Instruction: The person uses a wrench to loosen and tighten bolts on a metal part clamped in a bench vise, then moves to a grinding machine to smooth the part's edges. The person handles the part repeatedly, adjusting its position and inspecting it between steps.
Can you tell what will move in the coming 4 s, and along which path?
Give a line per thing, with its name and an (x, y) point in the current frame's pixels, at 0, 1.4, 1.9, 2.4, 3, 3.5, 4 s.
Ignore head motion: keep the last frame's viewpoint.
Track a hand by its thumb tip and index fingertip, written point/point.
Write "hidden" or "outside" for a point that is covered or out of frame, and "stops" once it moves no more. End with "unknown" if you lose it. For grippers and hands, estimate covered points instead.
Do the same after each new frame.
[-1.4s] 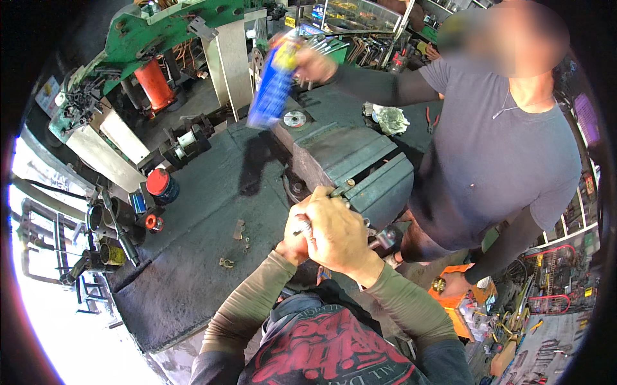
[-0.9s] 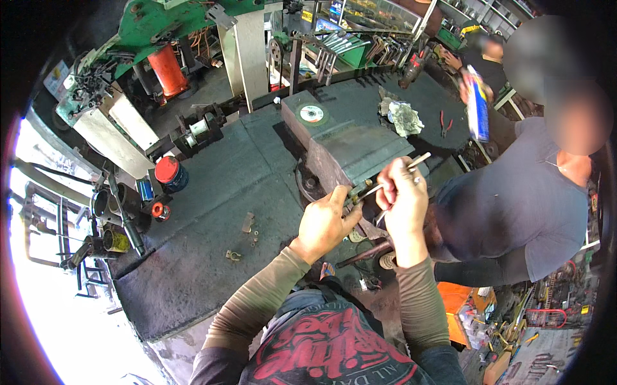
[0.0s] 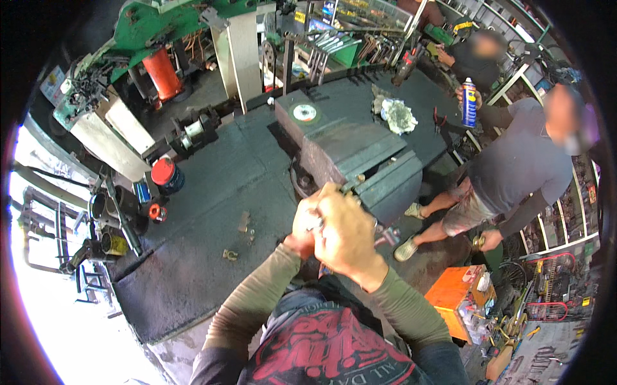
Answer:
brass battery terminal clamp: (351, 197) (351, 197) (351, 197) (351, 197) (351, 197) (351, 197) (353, 185)
silver wrench: (317, 223) (276, 193) (284, 193) stops
left hand: (347, 211)/(344, 197) (247, 255)/(244, 247) (331, 206)/(328, 212) (328, 211)/(329, 207) (330, 206)/(335, 192) (331, 206)/(337, 194) (344, 191)/(344, 203)
right hand: (315, 225)/(318, 212) (284, 213)/(285, 195) (357, 211)/(341, 213) (352, 199)/(345, 198) (353, 195)/(344, 197) (353, 195)/(344, 197) (342, 256)/(338, 256)

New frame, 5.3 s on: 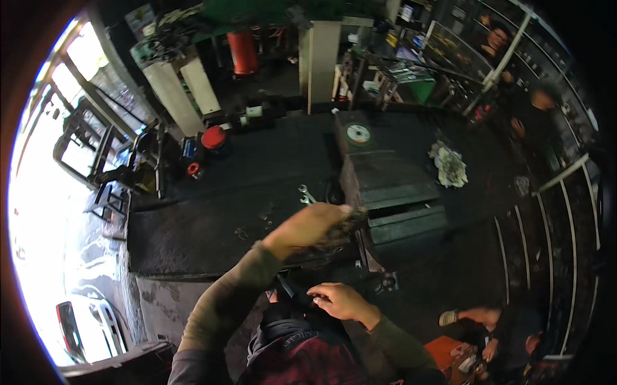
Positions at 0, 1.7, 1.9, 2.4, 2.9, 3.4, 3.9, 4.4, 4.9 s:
brass battery terminal clamp: (355, 218) (265, 235) (265, 232) (246, 234) (242, 233) (221, 235) (149, 264) (95, 287) (70, 271)
short black battery cable: (323, 241) (287, 265) (289, 263) (278, 276) (268, 289) (260, 279) (197, 280) (130, 293) (97, 273)
left hand: (340, 214)/(350, 219) (261, 239)/(276, 248) (261, 236)/(275, 241) (241, 237)/(255, 244) (238, 237)/(243, 237) (220, 242)/(227, 240) (153, 269)/(158, 265) (101, 291)/(104, 288) (73, 275)/(76, 269)
right hand: (318, 299)/(312, 291) (267, 252)/(271, 245) (268, 247)/(271, 242) (254, 250)/(254, 241) (250, 247)/(249, 240) (232, 248)/(230, 240) (162, 267)/(159, 265) (103, 286)/(103, 286) (77, 261)/(76, 263)

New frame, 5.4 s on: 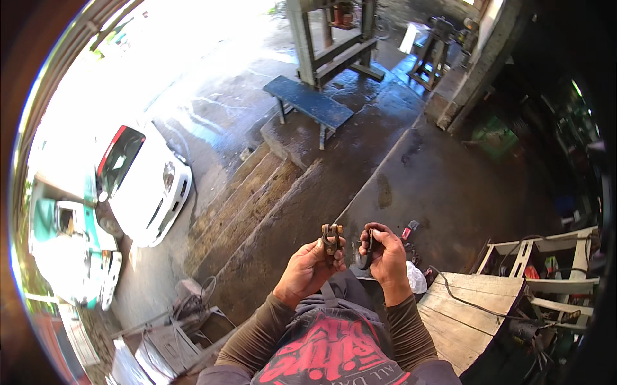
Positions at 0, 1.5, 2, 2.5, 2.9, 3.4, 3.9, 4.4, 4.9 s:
brass battery terminal clamp: (332, 238) (395, 59) (410, 43) (415, 29) (423, 20) (424, 23) (425, 27) stops
short black battery cable: (366, 258) (400, 75) (417, 49) (427, 38) (430, 40) (431, 42) (425, 28) hidden hidden
left hand: (320, 240)/(340, 236) (394, 57)/(397, 60) (409, 40)/(412, 42) (413, 26)/(416, 29) (421, 18)/(424, 21) (422, 22)/(424, 24) (424, 26)/(426, 28) stops
right hand: (377, 232)/(368, 227) (414, 68)/(409, 71) (427, 45)/(424, 48) (435, 35)/(431, 35) (439, 36)/(435, 37) (441, 41)/(438, 43) (426, 27)/(427, 29) stops

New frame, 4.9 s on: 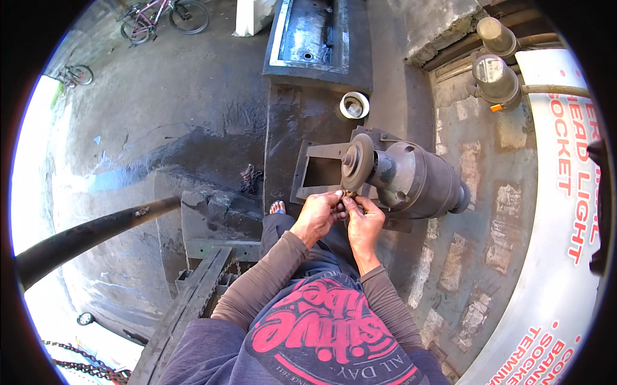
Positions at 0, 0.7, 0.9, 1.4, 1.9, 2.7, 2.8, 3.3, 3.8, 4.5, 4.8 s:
brass battery terminal clamp: (346, 194) (347, 203) (347, 199) (348, 198) (349, 197) (346, 210) (343, 205) (342, 192) stops
short black battery cable: hidden hidden hidden hidden hidden (354, 232) (349, 230) (341, 224) (341, 234) hidden hidden
left hand: (338, 191)/(346, 194) (342, 203)/(349, 202) (342, 199)/(352, 202) (341, 193)/(350, 198) (342, 196)/(353, 201) (342, 200)/(343, 213) (338, 190)/(346, 203) (332, 178)/(340, 190) (338, 191)/(333, 190) (340, 194)/(332, 194) (346, 201)/(338, 200)
right hand: (347, 199)/(347, 197) (350, 209)/(350, 206) (352, 205)/(349, 202) (356, 198)/(349, 197) (356, 198)/(350, 196) (351, 213)/(351, 203) (351, 207)/(351, 200) (351, 198)/(350, 192) stops

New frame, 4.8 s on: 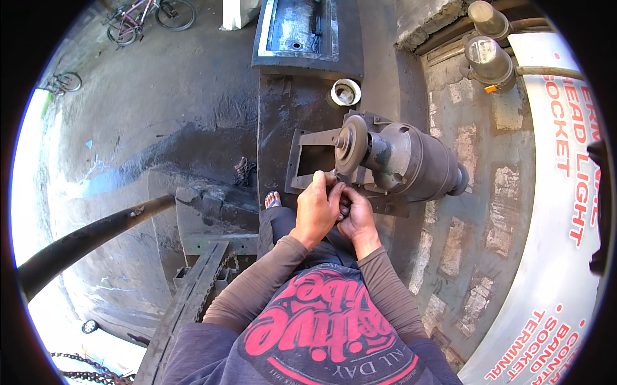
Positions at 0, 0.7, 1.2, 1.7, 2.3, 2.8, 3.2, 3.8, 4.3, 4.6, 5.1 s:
brass battery terminal clamp: (336, 180) (340, 179) (337, 193) (341, 179) (338, 178) (335, 188) (335, 177) (327, 167) (316, 193) (331, 217) (324, 225)
short black battery cable: hidden hidden (338, 216) (342, 211) hidden hidden hidden (337, 205) (344, 235) (346, 230) (341, 214)
left hand: (341, 186)/(332, 185) (348, 191)/(340, 187) (330, 202)/(326, 196) (337, 181)/(325, 176) (336, 180)/(322, 188) (330, 194)/(331, 186) (335, 183)/(337, 175) (329, 171)/(334, 169) (313, 199)/(323, 187) (345, 238)/(335, 217) (343, 229)/(335, 225)
right hand: (345, 184)/(341, 189) (348, 183)/(341, 184) (348, 195)/(340, 187) (351, 180)/(346, 174) (348, 179)/(343, 175) (339, 191)/(338, 185) (340, 192)/(339, 189) (344, 179)/(340, 177) (371, 198)/(354, 200) (369, 193)/(358, 206) (364, 193)/(351, 200)

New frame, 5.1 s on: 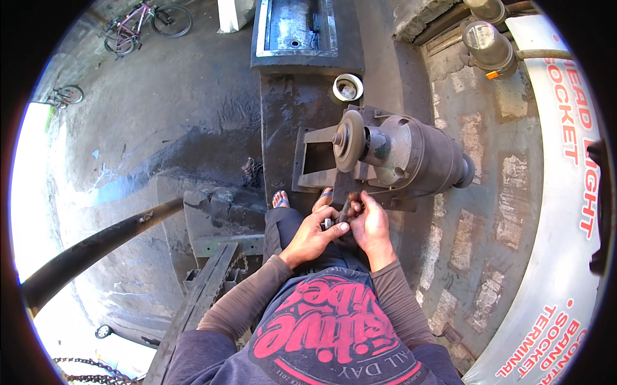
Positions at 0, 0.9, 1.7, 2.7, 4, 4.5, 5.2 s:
brass battery terminal clamp: (327, 223) (329, 202) (331, 205) (334, 211) (336, 201) (338, 205) hidden
short black battery cable: (344, 212) (337, 188) (338, 189) (340, 195) (341, 185) (341, 190) (340, 228)
left hand: (347, 227)/(339, 223) (337, 200)/(334, 185) (338, 199)/(335, 187) (340, 205)/(337, 191) (342, 200)/(335, 192) (344, 199)/(335, 192) (330, 203)/(342, 204)
right hand: (367, 189)/(354, 197) (342, 180)/(333, 182) (343, 181)/(336, 182) (346, 186)/(338, 188) (346, 183)/(338, 185) (345, 180)/(337, 182) (370, 202)/(362, 201)

